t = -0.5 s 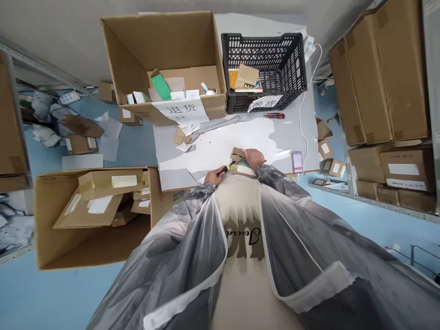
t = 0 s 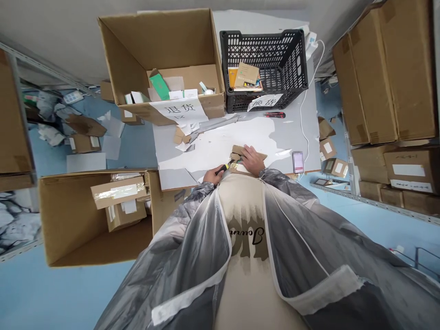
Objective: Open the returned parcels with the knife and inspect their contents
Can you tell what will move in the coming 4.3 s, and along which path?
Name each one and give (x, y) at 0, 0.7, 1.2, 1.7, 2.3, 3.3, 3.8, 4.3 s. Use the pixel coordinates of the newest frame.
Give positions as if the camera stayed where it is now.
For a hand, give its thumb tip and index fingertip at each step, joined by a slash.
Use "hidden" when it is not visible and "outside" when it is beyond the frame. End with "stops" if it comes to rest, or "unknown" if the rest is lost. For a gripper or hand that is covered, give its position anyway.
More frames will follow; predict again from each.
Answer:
yellow and black utility knife: (223, 170) (223, 172) (223, 166) (234, 165) (233, 166) (235, 172) (233, 171) (239, 176)
small brown cardboard parcel: (245, 159) (248, 158) (253, 163) (258, 168) (255, 165) stops

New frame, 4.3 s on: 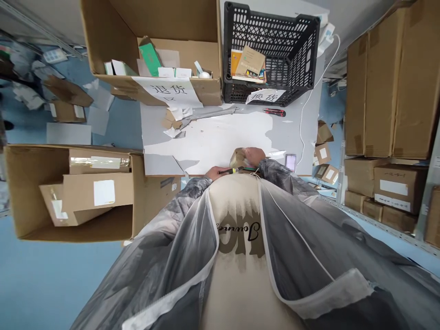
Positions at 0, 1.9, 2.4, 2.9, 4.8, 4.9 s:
yellow and black utility knife: (228, 171) (200, 153) stops
small brown cardboard parcel: (243, 160) (239, 163) (234, 154) (235, 150) (200, 129) (200, 127)
green and white product box: hidden (241, 160) (236, 151) (236, 149) (204, 127) (203, 126)
left hand: (231, 169)/(230, 166) (232, 161)/(230, 157) (226, 150)/(219, 146) (217, 145)/(210, 142) (213, 134)/(214, 127) (213, 134)/(215, 127)
right hand: (241, 152)/(243, 155) (247, 157)/(249, 154) (246, 150)/(247, 148) (254, 146)/(258, 153) unknown

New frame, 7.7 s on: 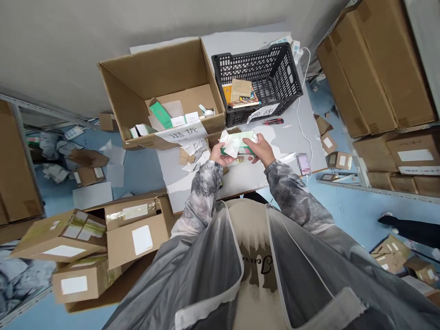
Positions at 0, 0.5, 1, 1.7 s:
green and white product box: (240, 144) (238, 141) (236, 138) (245, 157)
left hand: (228, 139)/(230, 141) (222, 143)/(221, 142) (219, 130)/(222, 146) (241, 178)/(217, 149)
right hand: (239, 139)/(249, 139) (242, 131)/(249, 135) (238, 126)/(244, 128) (264, 149)/(258, 145)

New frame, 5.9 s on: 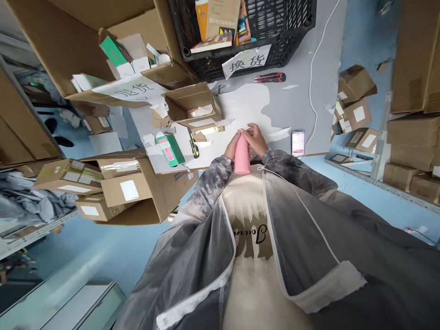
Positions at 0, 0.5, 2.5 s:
green and white product box: (170, 149) (170, 149) (223, 148)
pink bottle: (242, 154) (227, 153) (195, 164)
left hand: (241, 128)/(246, 135) (236, 156)/(228, 145) (188, 154)/(196, 151)
right hand: (239, 128)/(243, 127) (230, 136)/(228, 145) (224, 154)/(234, 141)

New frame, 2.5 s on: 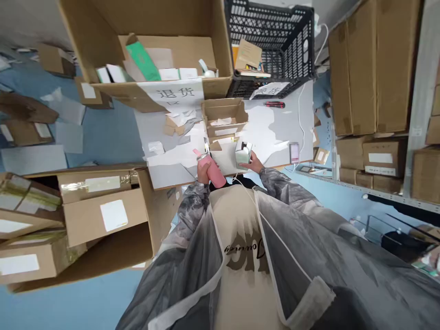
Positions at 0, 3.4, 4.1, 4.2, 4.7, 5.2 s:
green and white product box: (243, 154) (234, 167) (240, 166) (244, 169) (251, 166) (254, 166)
left hand: (211, 159)/(211, 159) (214, 156)/(219, 152) unknown
right hand: (237, 162)/(240, 151) (253, 158)/(240, 152) (256, 151)/(245, 148) (258, 149)/(246, 149) (266, 147)/(251, 155) (243, 138)/(247, 147)

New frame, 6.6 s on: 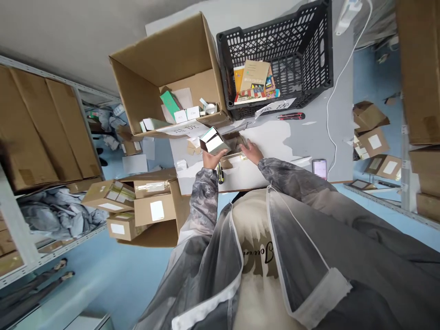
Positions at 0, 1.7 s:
small brown cardboard parcel: (233, 147) (229, 156)
green and white product box: (214, 143) (183, 110)
left hand: (230, 147)/(218, 141) (177, 123)/(174, 116)
right hand: (239, 145)/(244, 139) (177, 116)/(165, 101)

